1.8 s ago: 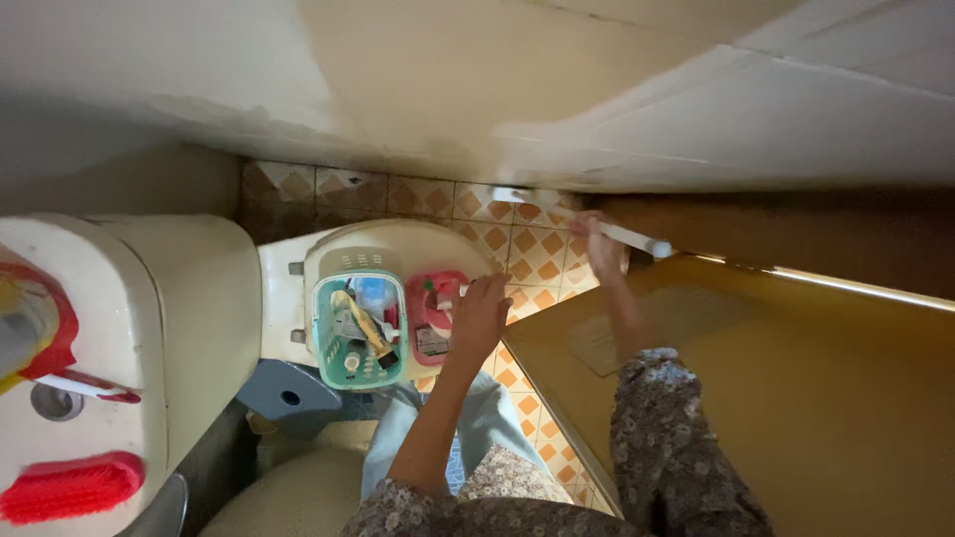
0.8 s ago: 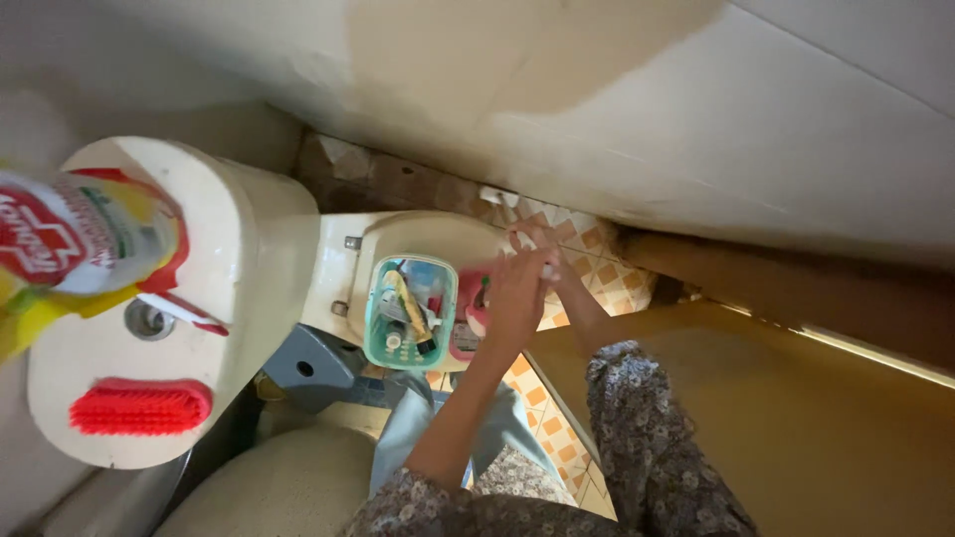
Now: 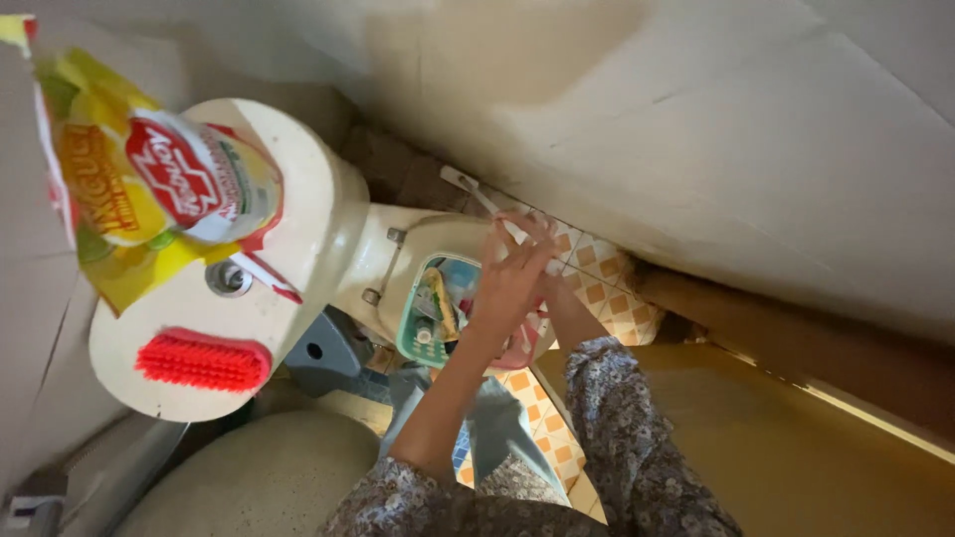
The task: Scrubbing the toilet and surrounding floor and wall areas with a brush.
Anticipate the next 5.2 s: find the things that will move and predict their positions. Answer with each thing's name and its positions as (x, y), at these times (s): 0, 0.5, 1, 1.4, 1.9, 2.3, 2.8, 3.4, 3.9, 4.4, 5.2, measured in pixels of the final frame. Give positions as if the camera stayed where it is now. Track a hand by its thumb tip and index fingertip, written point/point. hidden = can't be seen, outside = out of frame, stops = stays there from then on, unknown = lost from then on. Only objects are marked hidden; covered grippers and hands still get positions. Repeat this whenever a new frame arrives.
white long-handled scrub brush: (504, 222) (490, 214) (450, 168) (478, 169) (400, 127) (395, 139) (396, 141) (420, 211) (449, 261) (448, 257) (421, 336)
left hand: (535, 273)/(551, 248) (500, 250)/(507, 220) (444, 233)/(421, 185) (511, 177)/(504, 158) (437, 130)/(428, 124) (426, 139)/(417, 139) (416, 130)/(402, 113) (459, 202)/(445, 200) (569, 235)/(501, 246) (520, 206)/(493, 218) (532, 249)/(474, 282)
right hand: (512, 226)/(497, 218) (482, 219)/(481, 208) (452, 186)/(451, 182) (469, 171)/(474, 162) (406, 131)/(405, 121) (415, 147)/(413, 142) (461, 202)/(447, 192) (498, 314)/(487, 301) outside (725, 523)/(678, 487) outside

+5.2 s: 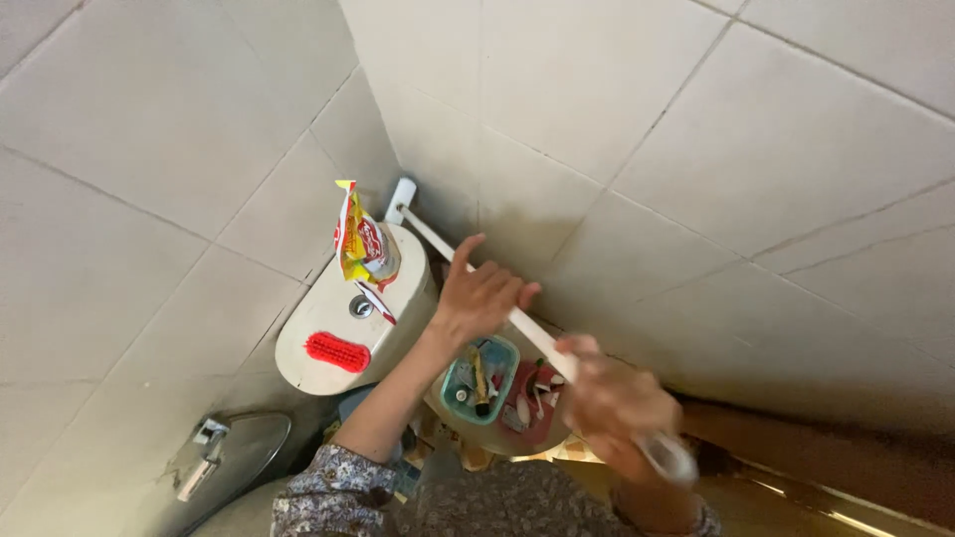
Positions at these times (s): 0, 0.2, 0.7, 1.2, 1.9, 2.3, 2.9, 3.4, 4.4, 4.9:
white long-handled scrub brush: (480, 286) (478, 279) (487, 282) (483, 275) (504, 276) (501, 284) (493, 288) (475, 290) (489, 286) (488, 283)
left hand: (531, 283)/(504, 300) (553, 290)/(522, 303) (527, 272)/(510, 281) (520, 272)/(504, 278) (538, 282)/(530, 285) (565, 303)/(529, 292) (542, 290)/(515, 287) (500, 291)/(482, 290) (527, 291)/(505, 292) (519, 279)/(500, 279)
right hand: (598, 440)/(590, 438) (631, 470)/(633, 473) (572, 411)/(583, 404) (560, 378)/(570, 381) (597, 364)/(602, 373) (623, 446)/(620, 454) (592, 425)/(584, 411) (508, 353)/(517, 363) (554, 388)/(559, 400) (532, 364)/(544, 372)

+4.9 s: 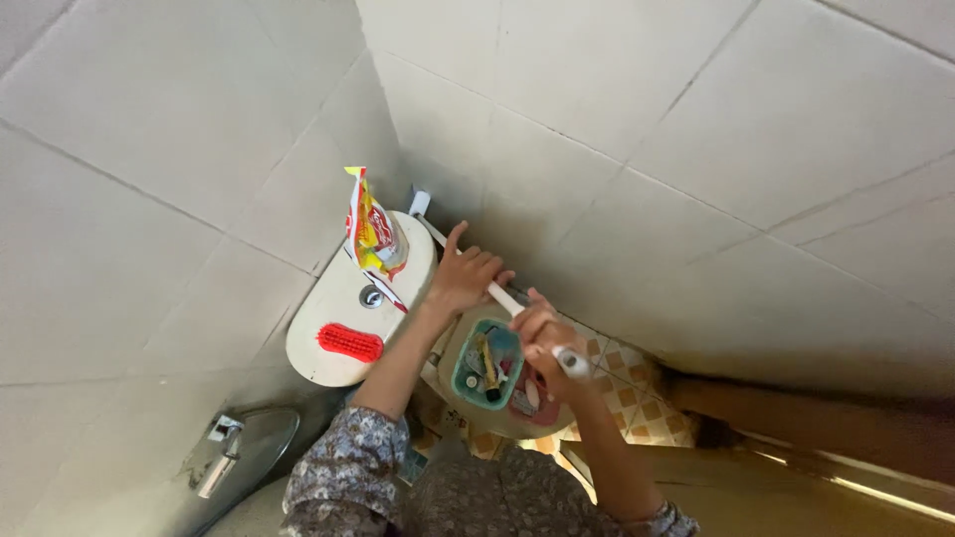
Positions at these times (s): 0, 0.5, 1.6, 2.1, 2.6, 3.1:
white long-handled scrub brush: (477, 274) (486, 273) (476, 276) (483, 281) (503, 287) (548, 325)
left hand: (509, 269)/(491, 271) (538, 277)/(512, 277) (511, 274)/(489, 282) (527, 286)/(498, 291) (533, 307)/(521, 282) (474, 357)/(482, 346)
right hand: (523, 351)/(536, 359) (581, 406)/(579, 407) (527, 366)/(539, 372) (556, 409)/(561, 409) (583, 357)/(584, 374) (704, 422)/(687, 449)

